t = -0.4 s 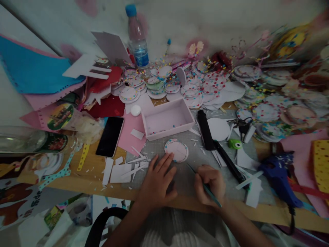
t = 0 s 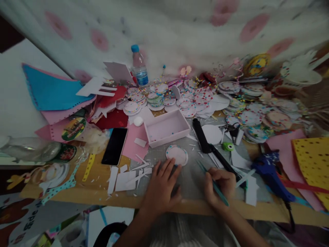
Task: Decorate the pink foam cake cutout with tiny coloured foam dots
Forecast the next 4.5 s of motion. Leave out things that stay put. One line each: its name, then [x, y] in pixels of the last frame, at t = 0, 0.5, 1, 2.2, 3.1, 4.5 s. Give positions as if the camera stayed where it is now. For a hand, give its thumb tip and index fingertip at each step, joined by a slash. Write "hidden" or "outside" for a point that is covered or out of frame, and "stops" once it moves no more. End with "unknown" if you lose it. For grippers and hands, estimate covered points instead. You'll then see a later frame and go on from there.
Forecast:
teal tweezers: [214, 185] [234, 156] [193, 135] [183, 138] [208, 140] [187, 192]
left hand: [179, 187]/[183, 167] [152, 165]/[155, 157] [157, 152]/[163, 150] [157, 152]/[164, 149] [158, 145]/[160, 141] [174, 184]/[184, 196]
right hand: [207, 172]/[214, 180] [216, 149]/[221, 145] [184, 134]/[185, 130] [178, 137]/[178, 140] [198, 139]/[201, 141] [199, 205]/[187, 208]

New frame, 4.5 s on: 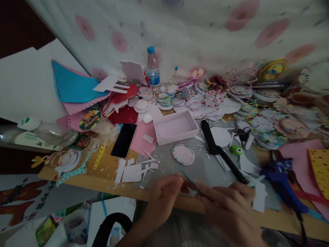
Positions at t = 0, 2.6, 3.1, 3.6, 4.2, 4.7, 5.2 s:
teal tweezers: [194, 185] [175, 196] [176, 197] [183, 196] [210, 188] [213, 179] [211, 179]
blue hot glue gun: [282, 184] hidden hidden [271, 176] stops
left hand: [181, 176]/[190, 189] [181, 181]/[175, 198] [180, 180]/[175, 199] [184, 172]/[186, 193] [193, 173]/[190, 190] [185, 187]/[190, 169] [188, 188]/[190, 166]

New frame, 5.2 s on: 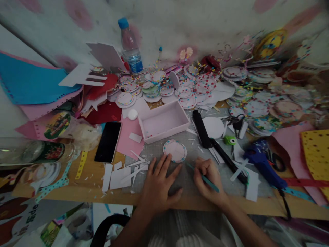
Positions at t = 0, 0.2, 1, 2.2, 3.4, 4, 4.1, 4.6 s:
teal tweezers: [204, 178] [204, 178] [204, 176] [205, 174] [231, 185] [220, 149] [200, 142] [180, 134]
pale pink rectangular box: [163, 121] [163, 121] [163, 121] [163, 121] [163, 121] [166, 128] stops
right hand: [196, 168]/[203, 175] [195, 169]/[203, 176] [197, 166]/[204, 174] [199, 164]/[206, 172] [224, 177]/[223, 173] [201, 147]/[202, 144] [189, 141]/[193, 141] [179, 136]/[183, 135]

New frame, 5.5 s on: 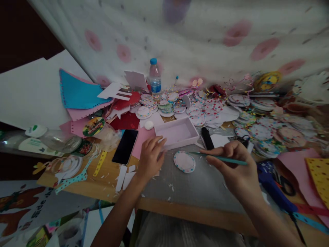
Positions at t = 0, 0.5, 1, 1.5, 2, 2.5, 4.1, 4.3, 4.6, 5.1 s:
teal tweezers: [220, 158] [212, 187] [212, 191] [214, 193] [198, 200] [183, 189] [180, 192] stops
blue hot glue gun: [273, 187] [273, 187] [273, 187] [273, 187] [273, 187] [273, 187] [215, 179] [214, 180] stops
left hand: [166, 150]/[169, 142] [179, 183]/[184, 184] [178, 184]/[182, 188] [181, 183]/[185, 187] [188, 185]/[192, 198] [179, 175]/[181, 189] [182, 180]/[180, 192] stops
right hand: [206, 155]/[226, 155] [202, 185]/[221, 185] [205, 189]/[220, 190] [206, 189]/[224, 194] [200, 201]/[199, 210] [196, 201]/[189, 205] [207, 186]/[210, 186] [207, 184]/[209, 180] stops

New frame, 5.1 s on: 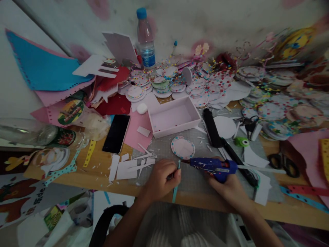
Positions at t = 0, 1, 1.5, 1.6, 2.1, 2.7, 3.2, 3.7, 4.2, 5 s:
teal tweezers: [176, 182] [176, 182] [177, 183] [177, 183] [196, 196] [224, 173] [219, 170] [216, 170] [216, 171] [216, 168]
blue hot glue gun: [213, 167] [212, 167] [238, 167] [244, 167] [280, 166] stops
left hand: [179, 170]/[176, 182] [179, 171]/[177, 183] [179, 170]/[176, 182] [179, 170]/[176, 182] [192, 172]/[193, 188] [202, 183]/[203, 186] [198, 186]/[202, 169] [201, 190]/[202, 168] stops

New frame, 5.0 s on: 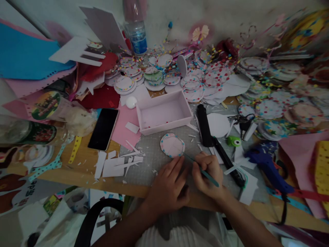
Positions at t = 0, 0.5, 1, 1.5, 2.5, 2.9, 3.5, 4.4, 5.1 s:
teal tweezers: [203, 171] [205, 172] [202, 169] [209, 172] [185, 129] [188, 134] [165, 132] [222, 130] [245, 167]
pale pink rectangular box: [164, 113] [164, 113] [164, 113] [164, 113] [163, 115] [166, 121] [167, 120] [161, 116] [162, 117]
left hand: [186, 189]/[190, 167] [186, 188]/[190, 167] [185, 189]/[190, 167] [185, 189]/[189, 168] [144, 137]/[148, 131] [144, 146]/[152, 142] [144, 147]/[153, 142] [143, 134]/[148, 128] [163, 164]/[169, 152]
right hand: [196, 163]/[203, 170] [196, 164]/[204, 171] [194, 163]/[201, 168] [197, 164]/[206, 169] [176, 129]/[175, 124] [177, 134]/[175, 132] [163, 132]/[158, 134] [212, 129]/[216, 128] [235, 166]/[243, 165]

